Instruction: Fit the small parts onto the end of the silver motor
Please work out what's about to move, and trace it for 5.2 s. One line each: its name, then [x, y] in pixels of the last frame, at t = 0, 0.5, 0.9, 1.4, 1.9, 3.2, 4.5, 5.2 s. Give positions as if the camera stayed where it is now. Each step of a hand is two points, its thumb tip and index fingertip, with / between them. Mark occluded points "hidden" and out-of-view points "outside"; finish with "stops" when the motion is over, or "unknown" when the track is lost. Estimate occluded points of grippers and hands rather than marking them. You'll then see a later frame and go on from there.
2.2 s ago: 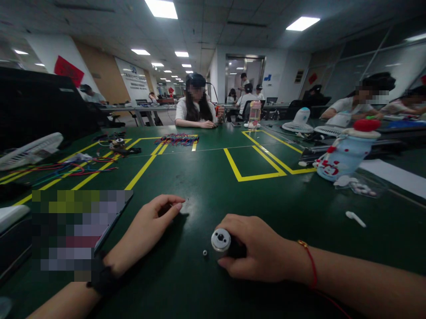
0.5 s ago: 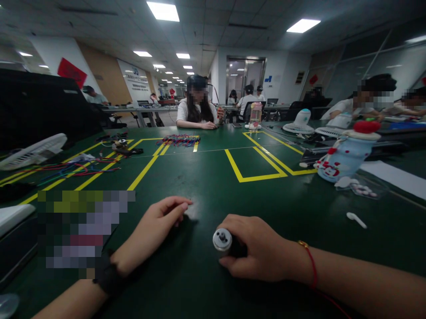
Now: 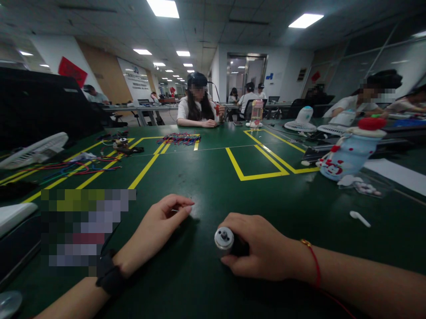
small metal gear: [224, 235] [224, 233] [218, 243] [210, 254] [210, 254] [223, 234] hidden [209, 250]
left hand: [193, 207]/[195, 205] [221, 232]/[226, 234] [211, 252]/[214, 254] [187, 202]/[189, 205] [197, 221]/[196, 216] [219, 235]/[229, 228] [210, 242]/[213, 243] [194, 210]/[196, 215]

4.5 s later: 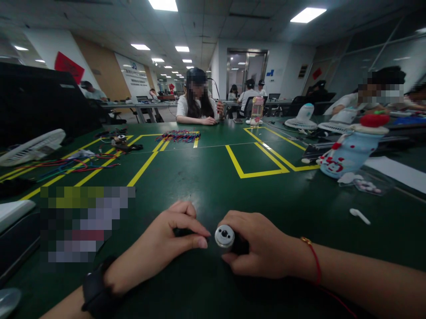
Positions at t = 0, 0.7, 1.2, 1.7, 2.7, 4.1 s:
small metal gear: hidden [209, 247] [216, 240] [224, 232] stops
left hand: [210, 239]/[212, 240] [193, 207]/[195, 212] [210, 254]/[212, 248] [224, 237]/[235, 229] [215, 227]/[221, 215] [188, 204]/[192, 206]

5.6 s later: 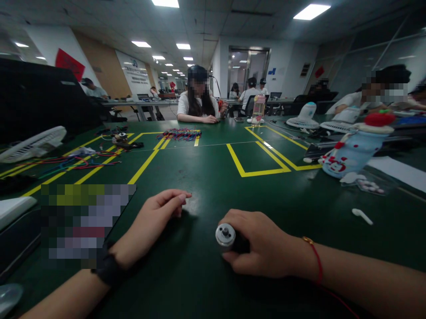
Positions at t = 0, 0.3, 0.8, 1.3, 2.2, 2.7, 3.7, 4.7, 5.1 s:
small metal gear: [225, 231] [225, 231] [225, 231] [225, 231] [225, 231] [225, 231] [225, 231] [211, 231] [210, 247]
left hand: [188, 196]/[192, 197] [185, 197]/[190, 197] [219, 230]/[225, 220] [210, 244]/[213, 245] [187, 198]/[188, 196] [207, 260]/[212, 249] [180, 191]/[183, 189] [210, 230]/[216, 230] [211, 250]/[216, 245]

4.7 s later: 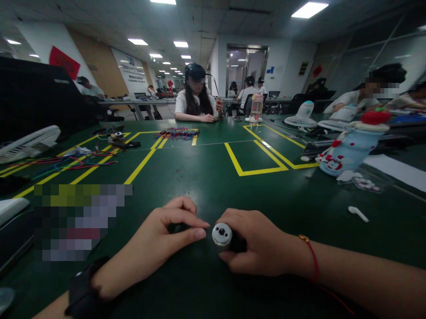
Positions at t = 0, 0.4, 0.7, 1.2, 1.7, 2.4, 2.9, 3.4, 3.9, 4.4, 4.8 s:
small metal gear: [207, 230] [206, 247] [205, 248] [205, 248] [222, 229] [221, 231] [221, 231] [208, 242] [206, 250] stops
left hand: [206, 230]/[212, 229] [207, 249]/[212, 244] [187, 202]/[190, 205] [202, 254]/[207, 238] [219, 230]/[226, 230] [192, 203]/[195, 204] [215, 231]/[223, 224] [206, 245]/[213, 246] [192, 208]/[197, 211] [187, 217]/[197, 216] [205, 246]/[208, 245]

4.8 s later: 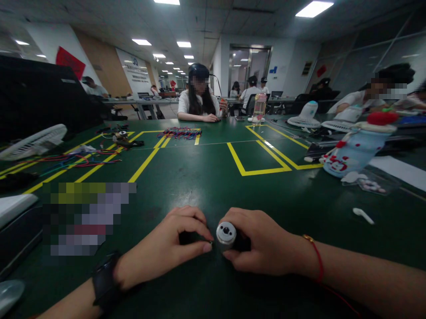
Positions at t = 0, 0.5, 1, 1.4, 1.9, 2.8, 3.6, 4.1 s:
small metal gear: [212, 245] [227, 229] [225, 230] [225, 230] [226, 225] [210, 248] [210, 248] [223, 225]
left hand: [209, 244]/[213, 243] [223, 230]/[234, 228] [190, 195]/[192, 196] [195, 205]/[200, 207] [220, 225]/[228, 225] [210, 238]/[217, 235] [200, 241]/[208, 227] [217, 226]/[226, 224]

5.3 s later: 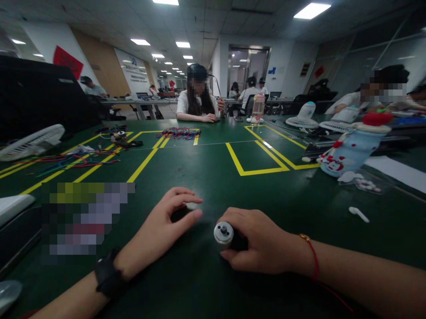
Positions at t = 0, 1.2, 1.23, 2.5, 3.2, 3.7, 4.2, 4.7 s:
small metal gear: [223, 229] [223, 229] [223, 229] [224, 229] [223, 229] [219, 218] [208, 245] [207, 246]
left hand: [199, 211]/[202, 203] [202, 222]/[208, 225] [200, 217]/[205, 220] [222, 231]/[230, 232] [189, 201]/[193, 197] [214, 220]/[219, 221] [209, 246]/[212, 247] [184, 192]/[188, 195]

